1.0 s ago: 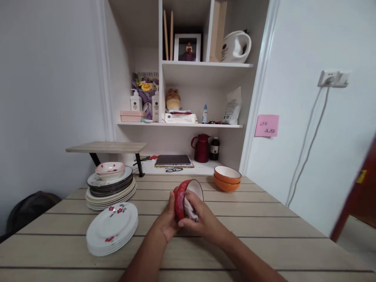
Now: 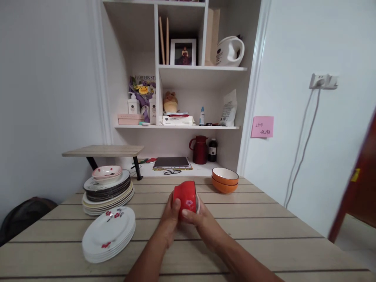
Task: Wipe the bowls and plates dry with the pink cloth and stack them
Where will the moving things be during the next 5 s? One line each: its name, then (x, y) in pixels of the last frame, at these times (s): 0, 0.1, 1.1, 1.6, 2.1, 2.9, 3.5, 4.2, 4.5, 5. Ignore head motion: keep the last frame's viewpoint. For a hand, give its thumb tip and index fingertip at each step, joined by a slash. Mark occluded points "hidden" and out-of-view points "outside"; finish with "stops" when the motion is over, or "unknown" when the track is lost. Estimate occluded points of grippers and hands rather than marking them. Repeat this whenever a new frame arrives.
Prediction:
red bowl with white interior: (185, 198) (185, 198) (190, 201) (184, 205) (188, 203) (182, 204) (185, 207) (181, 197) (184, 195) (208, 152)
pink cloth: (198, 205) (197, 205) (204, 216) (203, 218) (202, 220) (194, 220) (211, 193) (209, 210) stops
left hand: (179, 197)/(181, 188) (176, 196)/(185, 190) (189, 204)/(175, 182) (172, 191)/(189, 199) unknown
right hand: (186, 209)/(183, 191) (183, 212)/(181, 192) (194, 196)/(189, 188) (177, 230)/(172, 210) (192, 198)/(187, 193) (180, 235)/(184, 227) (210, 185)/(210, 185) (174, 227)/(171, 203) (180, 216)/(181, 213) (208, 166)/(208, 166)

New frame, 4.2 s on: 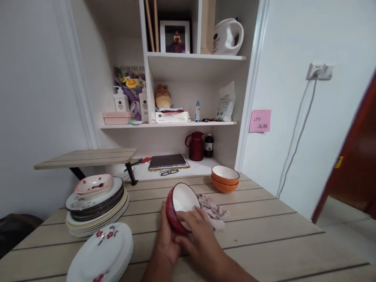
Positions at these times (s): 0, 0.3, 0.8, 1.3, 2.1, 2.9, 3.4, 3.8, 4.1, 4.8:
red bowl with white interior: (182, 207) (185, 204) (208, 154) (220, 158) (220, 171) (226, 172) stops
pink cloth: (213, 211) (213, 211) (213, 211) (213, 211) (213, 211) (213, 211) (213, 211) (213, 211) (213, 211) (196, 211)
stack of white floral plates: (101, 262) (101, 262) (101, 262) (101, 262) (101, 262) (108, 269) (131, 241) (129, 231) stops
white plate with red flowers: (99, 254) (99, 254) (99, 254) (99, 254) (99, 254) (106, 258) (130, 232) (129, 224) stops
left hand: (167, 202)/(189, 204) (174, 202)/(185, 200) (179, 205)/(181, 203) (183, 206)/(184, 204) (183, 206)/(185, 206) (184, 207)/(188, 209) (185, 207)/(187, 210) (187, 207)/(188, 209) (184, 207)/(187, 207) (181, 213)/(179, 207)
right hand: (177, 243)/(171, 215) (182, 228)/(183, 225) (208, 168)/(207, 168) (217, 168)/(217, 169) (221, 176)/(216, 166) (106, 259)/(113, 232) (134, 227)/(137, 208) (143, 217)/(144, 204) (182, 193)/(177, 188) (199, 208)/(200, 201)

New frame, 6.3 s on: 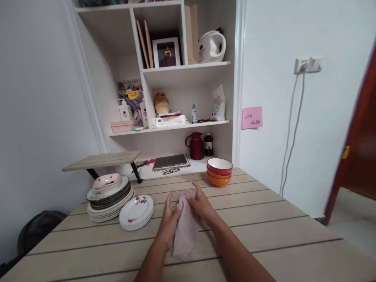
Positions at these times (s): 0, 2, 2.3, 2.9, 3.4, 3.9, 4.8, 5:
pink cloth: (186, 225) (185, 207) (184, 211) (189, 196) (172, 207) (104, 232) (103, 236) (103, 236)
white plate with red flowers: (136, 210) (136, 210) (136, 210) (136, 210) (136, 210) (136, 210) (144, 206) (152, 203)
right hand: (187, 197)/(191, 184) (197, 193)/(199, 200) (189, 195)/(189, 202) (189, 193)/(190, 188) (175, 212)/(173, 201) (171, 198)/(170, 203) (154, 198)/(157, 197) (161, 195)/(162, 196)

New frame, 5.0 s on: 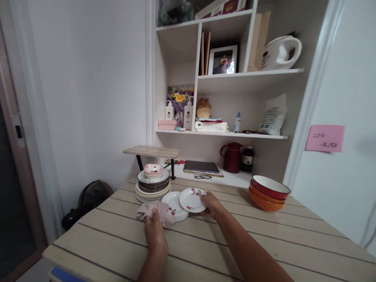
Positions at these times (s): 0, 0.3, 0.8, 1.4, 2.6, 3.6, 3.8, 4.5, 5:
pink cloth: (156, 212) (155, 204) (222, 217) (212, 209) (232, 207) (222, 205) (215, 203) (222, 208) (226, 212)
white plate with red flowers: (193, 200) (216, 207) (253, 209) (250, 218) (257, 217) (249, 224) (243, 218) (247, 221) (248, 216)
left hand: (155, 209)/(157, 210) (160, 207)/(160, 214) (224, 214)/(220, 217) (210, 212)/(208, 207) (235, 240)/(237, 211) (227, 222)/(229, 202) (217, 217)/(216, 197) (214, 216)/(224, 210) (219, 221)/(227, 216)
right hand: (197, 195)/(197, 196) (216, 215)/(216, 203) (235, 216)/(232, 199) (225, 212)/(219, 205) (233, 206)/(228, 200) (228, 204)/(223, 204) (230, 204)/(226, 204) (229, 203)/(221, 204) (233, 202)/(227, 203)

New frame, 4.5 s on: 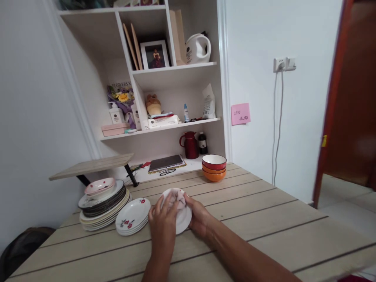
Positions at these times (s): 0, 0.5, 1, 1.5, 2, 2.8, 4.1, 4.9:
pink cloth: (177, 201) (181, 203) (181, 207) (166, 206) (163, 208) (171, 212) (182, 218) (173, 214)
white plate with red flowers: (176, 211) (175, 206) (180, 200) (175, 212) (171, 225) (182, 201) (182, 202) (181, 206)
left hand: (171, 211)/(179, 201) (176, 215)/(183, 205) (178, 217)/(184, 208) (168, 214)/(171, 205) (162, 211)/(161, 203) (170, 222)/(172, 208) (180, 221)/(187, 212) (175, 220)/(178, 209)
right hand: (181, 194)/(175, 197) (185, 191)/(181, 194) (187, 188)/(184, 191) (180, 196)/(177, 198) (172, 202)/(168, 207) (190, 190)/(183, 193) (190, 189)/(182, 192) (188, 193)/(182, 196)

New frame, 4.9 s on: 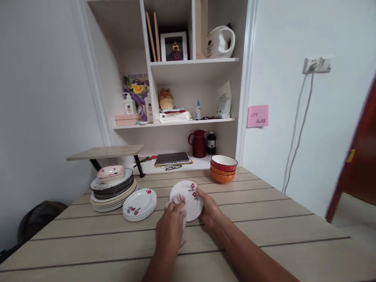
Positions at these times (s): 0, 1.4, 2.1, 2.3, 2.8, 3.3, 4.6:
pink cloth: (179, 207) (188, 211) (185, 202) (188, 205) (165, 200) (175, 199) (170, 200)
white plate with red flowers: (186, 201) (183, 204) (183, 204) (182, 205) (182, 208) (181, 210) (179, 211)
left hand: (180, 213)/(184, 203) (190, 219)/(195, 211) (184, 210)/(183, 199) (186, 215)/(190, 204) (172, 209)/(174, 198) (176, 208)/(176, 199) (173, 207)/(174, 198)
right hand: (195, 189)/(188, 191) (191, 189)/(188, 193) (192, 188)/(186, 192) (190, 189)/(185, 194) (189, 190)/(185, 194) (186, 191)/(182, 194) (186, 192)/(180, 196)

